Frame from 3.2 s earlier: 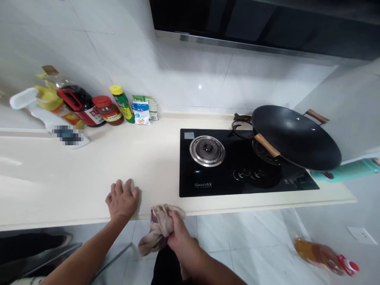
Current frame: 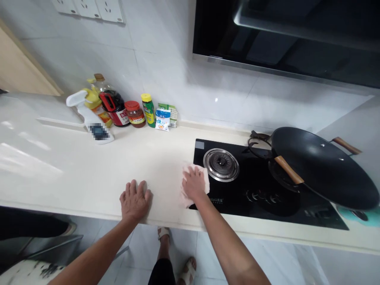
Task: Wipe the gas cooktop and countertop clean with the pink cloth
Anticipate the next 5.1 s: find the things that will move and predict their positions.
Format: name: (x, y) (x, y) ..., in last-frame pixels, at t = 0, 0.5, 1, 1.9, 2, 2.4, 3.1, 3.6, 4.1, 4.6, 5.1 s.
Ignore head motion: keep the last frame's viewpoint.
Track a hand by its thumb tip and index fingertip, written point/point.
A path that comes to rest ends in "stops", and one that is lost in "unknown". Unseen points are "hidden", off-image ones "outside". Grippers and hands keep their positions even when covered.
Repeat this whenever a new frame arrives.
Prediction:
pink cloth: (195, 184) (191, 245) (222, 200) (222, 200) (174, 190) (181, 169) (191, 159) (183, 200) (191, 153) (199, 162) (193, 205)
left hand: (146, 190)/(143, 182) (146, 189)/(143, 182) (146, 191)/(144, 183) (154, 198)/(153, 187) (167, 201)/(168, 188) (185, 171)/(183, 165) (192, 157)/(192, 158) (180, 202)/(185, 186) (189, 144)/(192, 143) (203, 161)/(204, 155) (193, 206)/(197, 196)
right hand: (183, 180)/(183, 173) (196, 213)/(191, 219) (244, 189)/(243, 185) (204, 178)/(202, 176) (212, 178)/(213, 174) (207, 180)/(208, 175) (208, 181)/(210, 176) (208, 181)/(210, 177) (208, 180)/(209, 175) (211, 178)/(215, 172) (212, 178)/(215, 176)

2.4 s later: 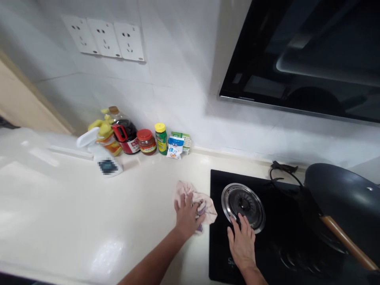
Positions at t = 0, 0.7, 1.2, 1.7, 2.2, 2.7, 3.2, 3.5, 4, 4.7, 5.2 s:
pink cloth: (196, 206) (206, 192) (200, 251) (207, 184) (216, 196) (212, 258) (204, 178) (192, 179) (145, 185) (199, 221) (163, 194)
left hand: (204, 214)/(200, 204) (211, 195)/(210, 195) (199, 262)/(204, 236) (206, 178)/(208, 175) (224, 201)/(224, 192) (217, 271)/(219, 252) (206, 177)/(206, 166) (192, 179)/(192, 169) (144, 185)/(143, 175) (203, 225)/(205, 208) (161, 196)/(160, 183)
right hand: (230, 228)/(230, 218) (231, 229)/(232, 220) (232, 229)/(232, 220) (231, 228)/(231, 218) (236, 226)/(238, 217) (237, 227)/(238, 221) (235, 228)/(237, 223) (235, 229)/(238, 224) stops

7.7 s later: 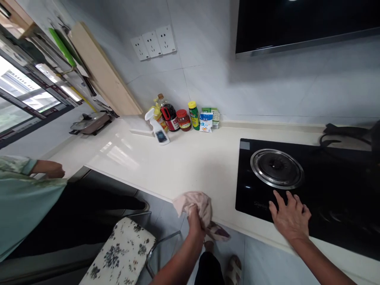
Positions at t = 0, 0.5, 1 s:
pink cloth: (196, 207) (246, 234) (192, 205)
left hand: (196, 203)/(200, 202) (241, 225)/(241, 223) (195, 200)/(199, 200)

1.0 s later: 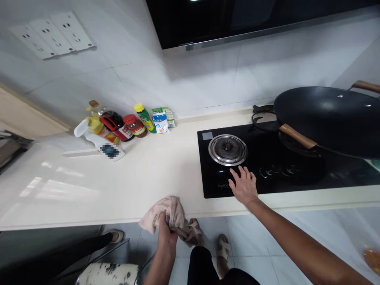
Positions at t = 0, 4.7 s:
left hand: (167, 209)/(171, 207) (191, 177)/(185, 171)

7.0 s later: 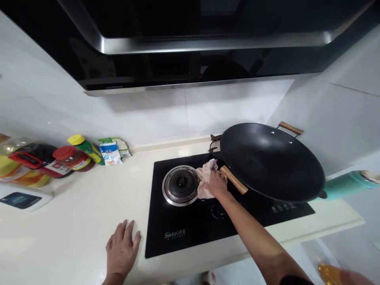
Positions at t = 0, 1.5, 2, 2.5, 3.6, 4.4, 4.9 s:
pink cloth: (207, 179) (255, 205) (208, 184) (192, 159) (166, 212) (186, 224) (205, 262)
right hand: (202, 189)/(209, 175) (248, 202)/(245, 191) (208, 189)/(210, 175) (187, 161)/(191, 153) (164, 234)/(162, 209) (181, 248)/(177, 225) (200, 278)/(203, 261)

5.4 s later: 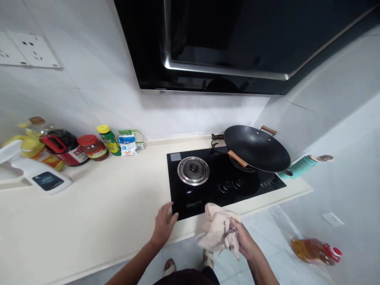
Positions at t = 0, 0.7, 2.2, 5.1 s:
pink cloth: (217, 230) (197, 218) (189, 201) (162, 223)
left hand: (174, 212)/(172, 203) (182, 208)/(180, 195) (168, 202)/(170, 196) unknown
right hand: (229, 215)/(221, 218) (207, 213)/(212, 203) (206, 193)/(203, 193) (196, 243)/(198, 252)

